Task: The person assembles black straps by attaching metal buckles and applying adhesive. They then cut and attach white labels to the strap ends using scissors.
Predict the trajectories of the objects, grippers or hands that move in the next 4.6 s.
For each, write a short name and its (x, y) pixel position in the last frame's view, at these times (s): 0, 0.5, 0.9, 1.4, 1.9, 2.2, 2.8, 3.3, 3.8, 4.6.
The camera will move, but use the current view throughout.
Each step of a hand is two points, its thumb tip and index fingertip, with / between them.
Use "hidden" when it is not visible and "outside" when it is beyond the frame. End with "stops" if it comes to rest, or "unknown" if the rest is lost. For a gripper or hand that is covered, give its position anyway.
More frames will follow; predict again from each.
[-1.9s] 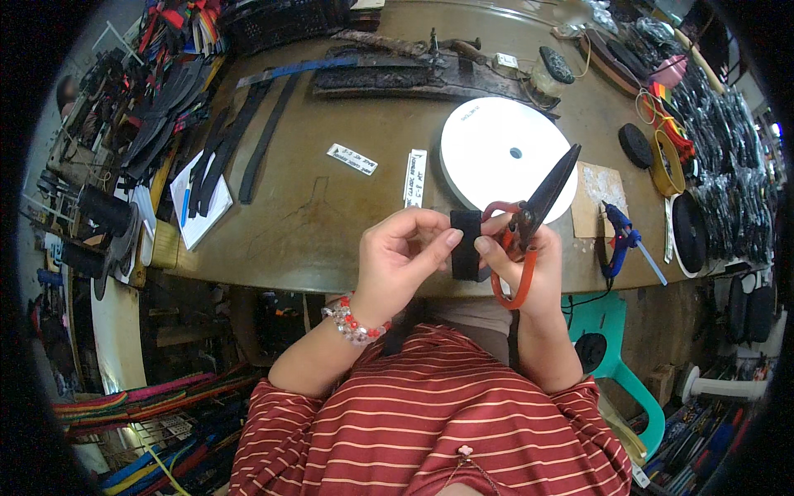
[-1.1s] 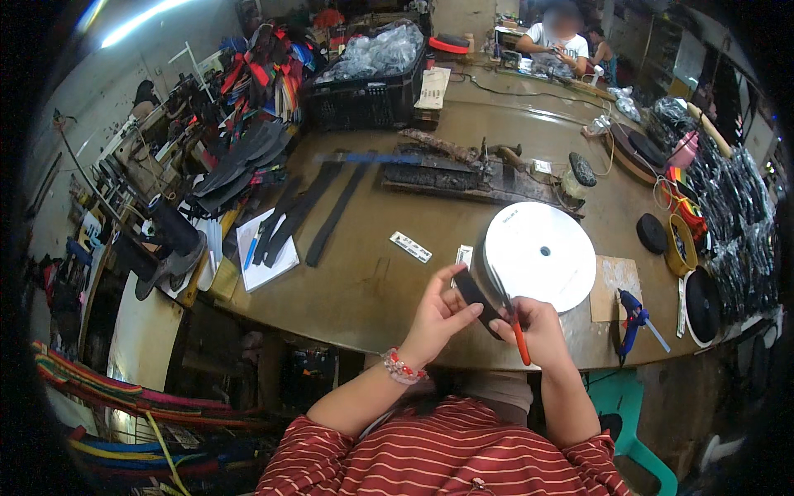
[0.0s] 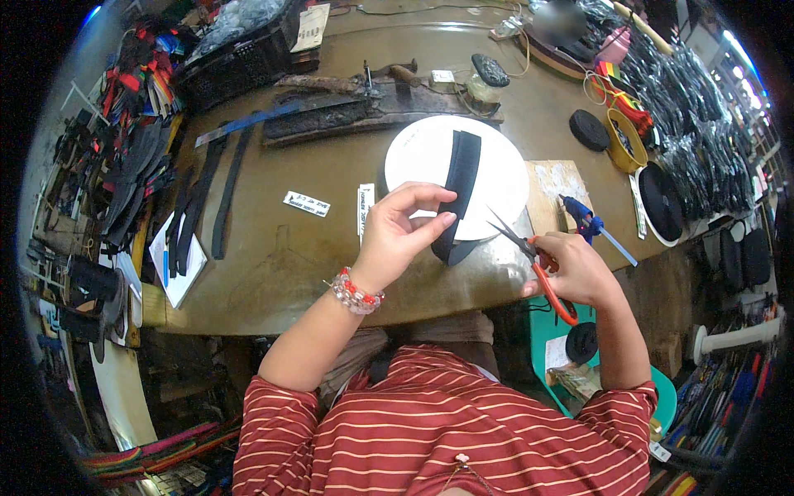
orange-handled scissors: (536, 260) (554, 177) (561, 182) (557, 179) (529, 294) (519, 287) (506, 268) (477, 166) stops
longer black strap piece: (460, 180) (485, 222) (489, 231) (487, 228) (486, 219) (483, 223) (428, 197) (275, 203) (265, 184) (253, 166)
left hand: (449, 222)/(453, 196) (461, 267)/(468, 247) (464, 274)/(466, 260) (462, 275)/(476, 249) (460, 270)/(478, 239) (455, 276)/(474, 243) (419, 256)/(422, 224) (289, 235)/(287, 223) (265, 200)/(264, 191) (300, 213)/(306, 192)
right hand: (524, 282)/(533, 245) (505, 189)/(524, 179) (502, 205)/(525, 192) (511, 204)/(527, 192) (513, 334)/(540, 292) (505, 330)/(538, 287) (498, 293)/(525, 269) (444, 196)/(452, 183) (428, 275)/(427, 272) (417, 292)/(419, 286)

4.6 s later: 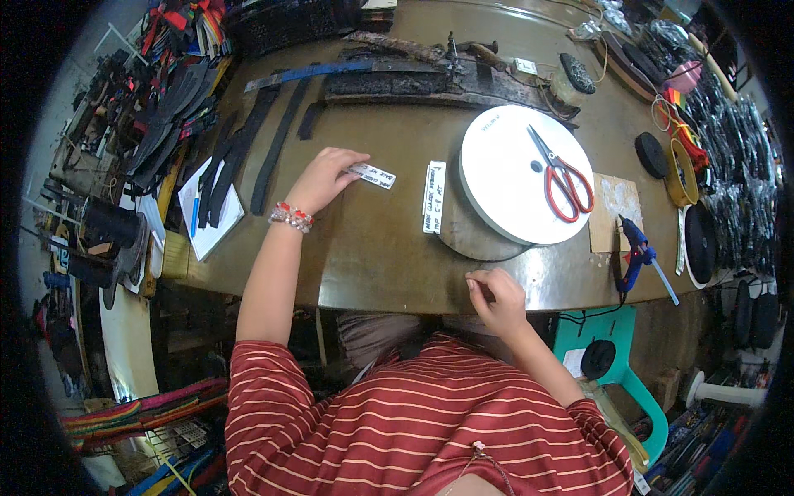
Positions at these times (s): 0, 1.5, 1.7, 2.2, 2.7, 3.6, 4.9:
orange-handled scissors: (558, 174) (558, 174) (558, 174) (558, 174) (560, 178) (481, 290) (466, 292)
white handwritten label: (371, 175) (401, 211) (336, 214) (285, 213) (295, 224) stops
long white handwritten label: (434, 197) (434, 197) (434, 197) (434, 197) (434, 197) (420, 168) (361, 168)
left hand: (356, 178)/(367, 157) (405, 222)/(408, 219) (338, 221)/(344, 215) (282, 221)/(283, 212) outside (409, 187)/(396, 160) (371, 257)/(368, 247)
right hand: (471, 284)/(475, 278) (436, 243)/(437, 227) (473, 415)/(473, 409) outside (566, 195)/(566, 184) (502, 296)/(497, 277) (529, 170)/(538, 167)

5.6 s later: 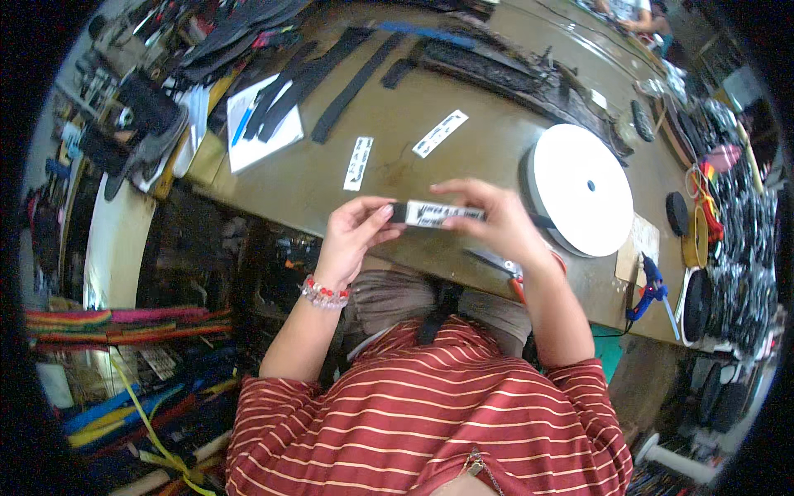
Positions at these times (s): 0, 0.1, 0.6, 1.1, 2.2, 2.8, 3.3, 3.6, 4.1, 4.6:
orange-handled scissors: (515, 270) (515, 270) (515, 270) (515, 270) (481, 308) (481, 301) (510, 292) (555, 282) stops
short white handwritten label: (444, 215) (431, 220) (425, 222) (420, 223) (431, 254) (428, 223) (426, 199) (514, 278) (498, 277) (496, 278)
left hand: (386, 211)/(391, 205) (388, 211)/(395, 206) (392, 219)/(391, 212) (404, 213)/(400, 197) (443, 245)/(439, 249) unknown
right hand: (452, 216)/(446, 195) (434, 230)/(427, 207) (445, 221)/(438, 200) (455, 220)/(453, 211) (466, 329)/(468, 317) (465, 319)/(472, 319) (487, 304)/(492, 309) (501, 288)/(516, 274) stops

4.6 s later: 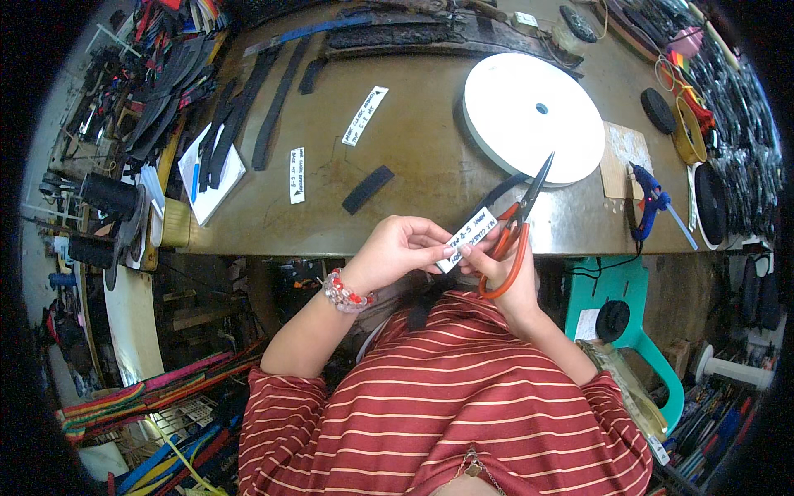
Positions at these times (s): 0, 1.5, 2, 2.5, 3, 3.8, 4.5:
orange-handled scissors: (516, 226) (534, 257) (513, 260) (512, 258) (559, 139) stops
short white handwritten label: (466, 239) (455, 238) (453, 238) (442, 236) (376, 190) (389, 191) (339, 135)
short black strap piece: (367, 188) (367, 188) (367, 188) (367, 188) (420, 137) (497, 73) (476, 39)
short black strap piece: hidden hidden hidden hidden (371, 186) (501, 72) (475, 36)
left hand: (449, 251)/(454, 243) (471, 225)/(471, 226) (469, 222)/(470, 225) (447, 219)/(449, 218) (379, 189)/(375, 174) (381, 174)/(378, 172) (340, 120)/(335, 116)
right hand: (466, 246)/(486, 234) (510, 270)/(518, 264) (503, 280)/(516, 279) (506, 280)/(525, 271) (495, 167)/(492, 156) (500, 73)/(500, 72) (547, 105)/(551, 96)

